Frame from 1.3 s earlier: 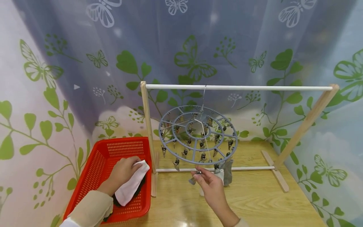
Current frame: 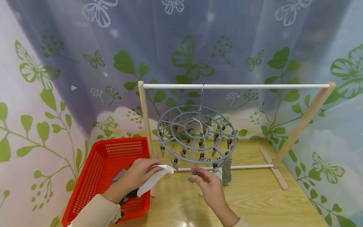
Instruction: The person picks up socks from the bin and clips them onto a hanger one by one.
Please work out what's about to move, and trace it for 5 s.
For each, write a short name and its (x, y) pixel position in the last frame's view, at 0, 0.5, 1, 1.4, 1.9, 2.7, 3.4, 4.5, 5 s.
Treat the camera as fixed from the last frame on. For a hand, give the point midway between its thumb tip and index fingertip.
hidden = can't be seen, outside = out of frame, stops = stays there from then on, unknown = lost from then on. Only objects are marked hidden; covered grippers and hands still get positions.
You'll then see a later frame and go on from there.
white sock: (154, 178) (162, 178) (167, 185) (171, 187) (174, 190) (178, 191) (180, 189) (198, 189) (200, 186)
left hand: (165, 166) (171, 165) (176, 171) (180, 174) (183, 177) (187, 176) (187, 175) (169, 149) (173, 154)
right hand: (192, 169) (192, 169) (193, 169) (195, 169) (195, 169) (196, 169) (195, 168) (201, 168) (204, 167)

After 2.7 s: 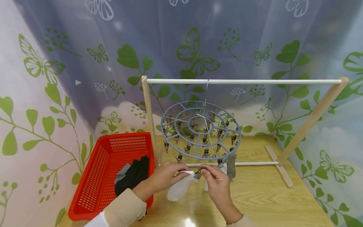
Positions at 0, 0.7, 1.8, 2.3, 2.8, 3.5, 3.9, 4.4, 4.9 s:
white sock: (181, 186) (183, 184) (201, 185) (203, 182) (228, 166) stops
left hand: (190, 172) (191, 171) (173, 145) (176, 149) (181, 154) (185, 158) (184, 158) (183, 157) (164, 147)
right hand: (199, 165) (199, 164) (205, 164) (207, 163) (203, 164) (197, 160) (195, 159) (193, 161) (193, 162)

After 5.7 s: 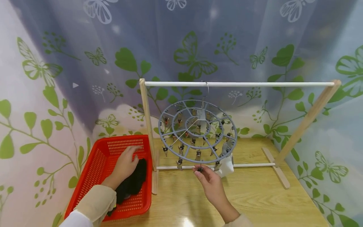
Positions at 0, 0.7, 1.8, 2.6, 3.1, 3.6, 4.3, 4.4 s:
black sock: (132, 182) (132, 182) (132, 180) (133, 179) (135, 176) (139, 175) (143, 176) (144, 175)
left hand: (143, 149) (135, 162) (137, 168) (139, 160) (142, 157) (147, 156) (155, 154) (156, 154)

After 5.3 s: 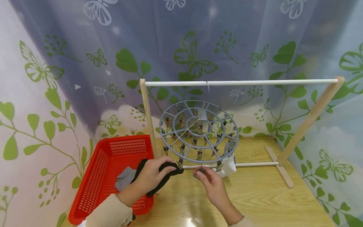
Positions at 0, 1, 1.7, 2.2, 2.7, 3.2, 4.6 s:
black sock: (163, 177) (179, 181) (185, 189) (182, 186) (184, 187) (186, 186) (196, 186)
left hand: (176, 164) (188, 170) (189, 172) (187, 171) (188, 171) (190, 170) (178, 162)
right hand: (195, 168) (196, 168) (196, 169) (199, 168) (199, 168) (199, 169) (205, 167)

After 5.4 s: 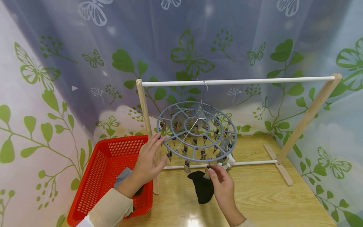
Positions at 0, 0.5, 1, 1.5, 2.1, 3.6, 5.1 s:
black sock: (202, 187) (206, 184) (220, 169) stops
left hand: (167, 145) (169, 147) (174, 152) (178, 155) (179, 158) (157, 147) (135, 155)
right hand: (208, 165) (213, 164) (199, 165) (198, 160) (197, 159) (198, 163) (199, 166)

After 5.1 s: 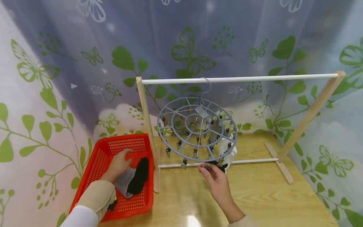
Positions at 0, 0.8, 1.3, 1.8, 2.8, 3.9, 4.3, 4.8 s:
light gray sock: (125, 182) (125, 182) (126, 181) (127, 181) (132, 174) (147, 173) (150, 175) (166, 174)
left hand: (136, 153) (131, 163) (131, 168) (130, 171) (139, 160) (155, 160) (161, 160) (170, 160)

